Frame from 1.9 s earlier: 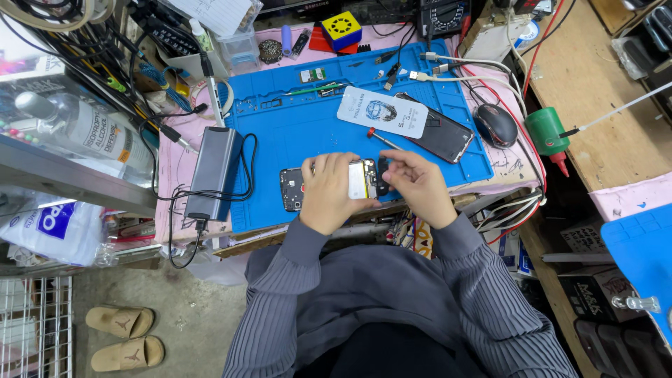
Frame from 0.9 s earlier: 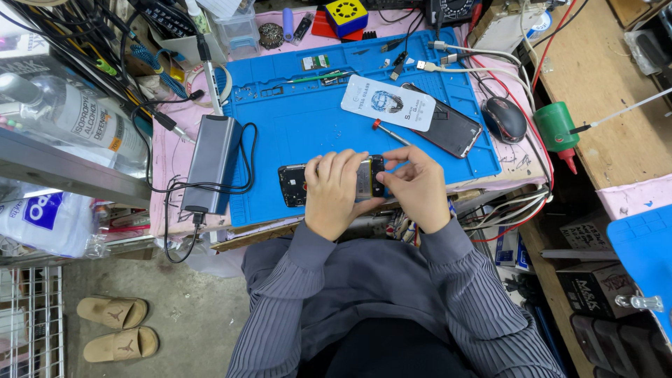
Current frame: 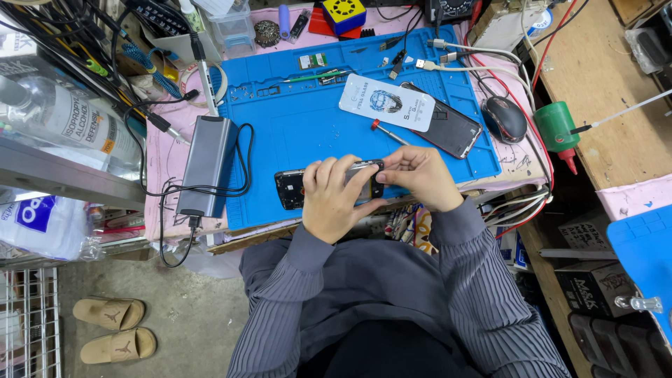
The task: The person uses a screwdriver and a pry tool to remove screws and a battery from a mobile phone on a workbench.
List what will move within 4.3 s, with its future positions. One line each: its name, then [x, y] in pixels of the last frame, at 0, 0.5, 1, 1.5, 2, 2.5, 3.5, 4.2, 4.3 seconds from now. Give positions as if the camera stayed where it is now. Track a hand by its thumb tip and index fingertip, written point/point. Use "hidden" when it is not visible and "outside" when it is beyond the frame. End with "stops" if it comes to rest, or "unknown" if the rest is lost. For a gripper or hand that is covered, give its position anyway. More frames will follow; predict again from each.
left hand: [382, 199]/[373, 166] [382, 195]/[375, 169] [381, 195]/[369, 159] [374, 190]/[362, 149] [376, 190]/[363, 148] [368, 181]/[360, 146] [368, 177]/[354, 140] [360, 199]/[371, 180] [362, 198]/[370, 178]
right hand: [384, 174]/[382, 165] [382, 173]/[376, 162] [381, 180]/[375, 160] [376, 171]/[369, 149] [377, 176]/[367, 147] [376, 173]/[367, 144] [395, 159]/[392, 144] [392, 146]/[392, 130] [395, 142]/[391, 128]

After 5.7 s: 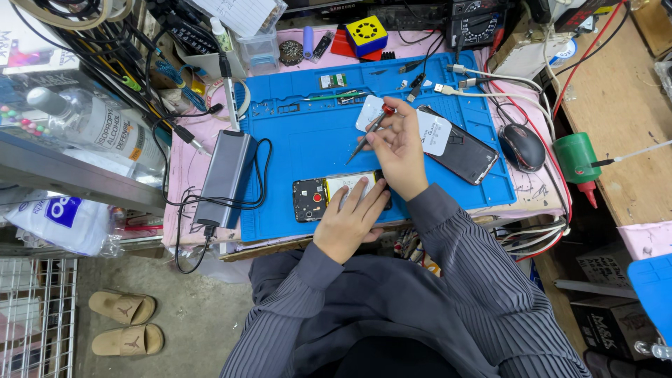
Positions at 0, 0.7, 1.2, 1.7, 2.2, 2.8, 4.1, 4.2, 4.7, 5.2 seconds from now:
small screwdriver with red cap: [370, 134] [371, 134] [414, 146] [418, 149] [420, 147] [416, 149] [404, 156] [397, 157] [386, 149] [384, 151]
left hand: [378, 232]/[384, 191] [377, 230]/[384, 191] [394, 230]/[378, 191] [392, 222]/[378, 191] [393, 221]/[381, 190] [393, 223]/[381, 192] [394, 223]/[383, 192] [393, 223]/[383, 191] [393, 221]/[381, 190] [336, 184]/[337, 175]
right hand: [369, 137]/[386, 101] [372, 136]/[388, 101] [419, 145]/[439, 115] [423, 148]/[444, 121] [426, 147]/[450, 117] [420, 149]/[443, 118] [406, 160]/[420, 129] [393, 160]/[398, 132] [377, 159]/[383, 126] [383, 161]/[380, 130]

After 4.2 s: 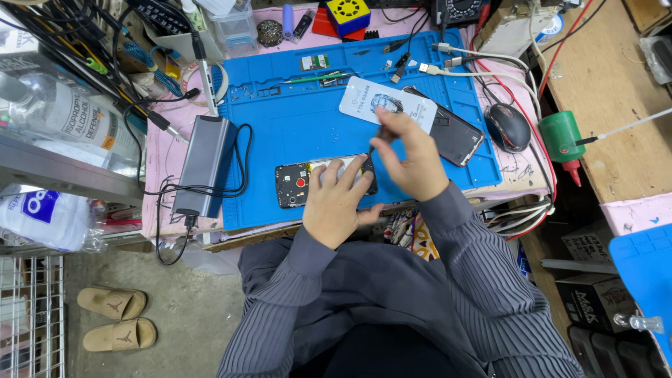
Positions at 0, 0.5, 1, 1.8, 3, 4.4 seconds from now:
small screwdriver with red cap: [379, 138] [366, 129] [365, 132] [375, 128] [381, 131] [402, 147]
left hand: [379, 206]/[367, 174] [378, 204]/[364, 172] [318, 168]/[319, 159] [318, 145]/[313, 145] [352, 157]/[341, 145] [346, 160]/[339, 150]
right hand: [375, 141]/[378, 111] [358, 140]/[362, 105] [365, 142]/[360, 110] [372, 134]/[370, 100] [370, 136]/[387, 105] [394, 151]/[438, 114]

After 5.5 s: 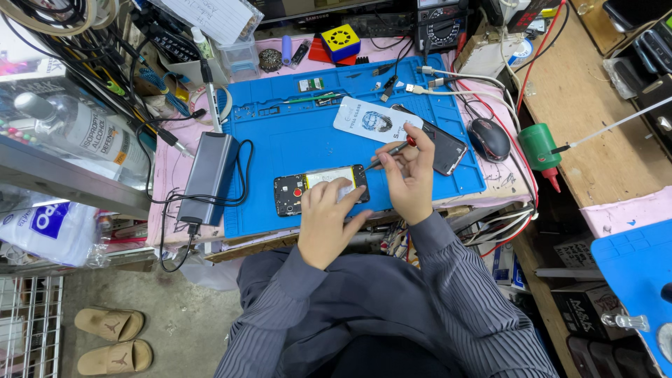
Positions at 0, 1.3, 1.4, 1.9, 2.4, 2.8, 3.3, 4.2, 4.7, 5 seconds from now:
small screwdriver with red cap: [391, 153] [358, 152] [357, 151] [362, 153] [362, 147] [358, 144] [363, 149] [356, 149] [368, 151] [387, 148]
left hand: [367, 213]/[361, 188] [369, 212]/[363, 186] [369, 211]/[362, 186] [362, 207]/[356, 184] [338, 179]/[333, 158] [311, 160]/[311, 147] [325, 150]/[324, 148] [328, 144]/[325, 143] [328, 154]/[326, 148] [332, 171]/[335, 168]
right hand: [384, 157]/[406, 126] [359, 164]/[350, 131] [357, 163]/[350, 131] [354, 150]/[357, 133] [351, 159]/[356, 128] [353, 158]/[352, 127] [363, 156]/[366, 124] [355, 158]/[353, 129] [359, 159]/[368, 130] [382, 153]/[412, 119]

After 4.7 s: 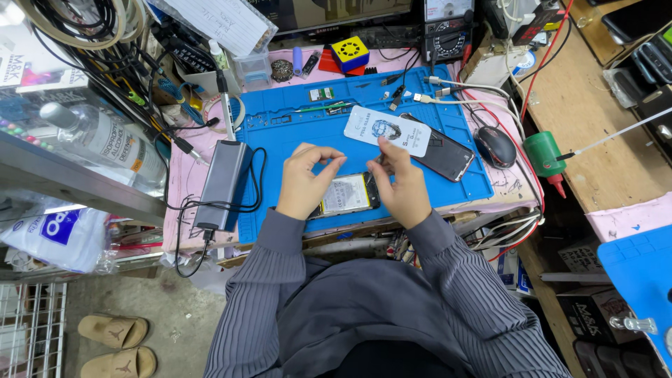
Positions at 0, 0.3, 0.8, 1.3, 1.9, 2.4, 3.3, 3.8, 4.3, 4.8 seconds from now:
small screwdriver with red cap: [380, 160] [399, 157] [389, 160] [385, 160] [385, 160] [396, 163] [383, 168] [393, 166] [387, 168] [384, 162]
left hand: [341, 163]/[339, 156] [345, 179]/[347, 176] [339, 182]/[329, 169] [340, 182]/[326, 172] [344, 183]/[331, 170] [368, 206]/[364, 172] [371, 206]/[369, 183] [371, 207]/[369, 195] stops
right hand: [371, 168]/[381, 139] [394, 161]/[424, 129] [384, 165]/[420, 131] [381, 167]/[413, 133] [379, 168]/[411, 131] [389, 174]/[407, 140] [379, 179]/[390, 147] [390, 176]/[403, 142] [390, 178]/[392, 145] [378, 168]/[383, 144]

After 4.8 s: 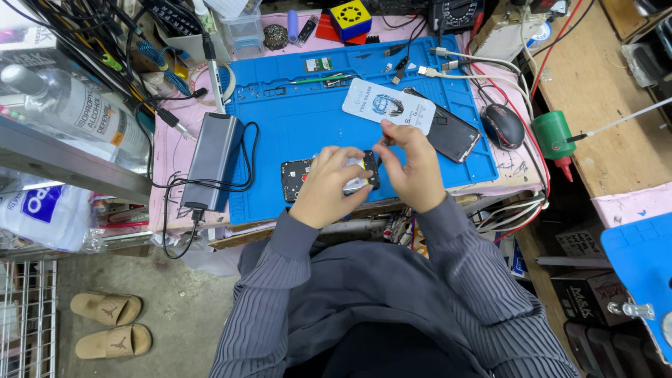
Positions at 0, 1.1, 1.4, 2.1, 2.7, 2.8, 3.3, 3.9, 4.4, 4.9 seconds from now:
small screwdriver with red cap: [384, 144] [391, 145] [394, 143] [388, 136] [411, 135] [412, 135] [409, 138] [413, 132] [397, 140] [401, 138]
left hand: [367, 191]/[365, 179] [338, 136]/[334, 139] [341, 131]/[334, 129] [345, 134]/[328, 126] [358, 155]/[342, 143] [359, 156]/[343, 143] [358, 155]/[341, 143] [360, 164]/[357, 150] [358, 173]/[371, 170] [359, 172]/[368, 166]
right hand: [377, 150]/[384, 124] [390, 155]/[398, 121] [380, 153]/[392, 123] [379, 149]/[395, 112] [404, 143]/[454, 102] [403, 145]/[452, 103] [400, 148]/[446, 109] [407, 142]/[444, 102] [392, 152]/[414, 115] [394, 150]/[423, 110]

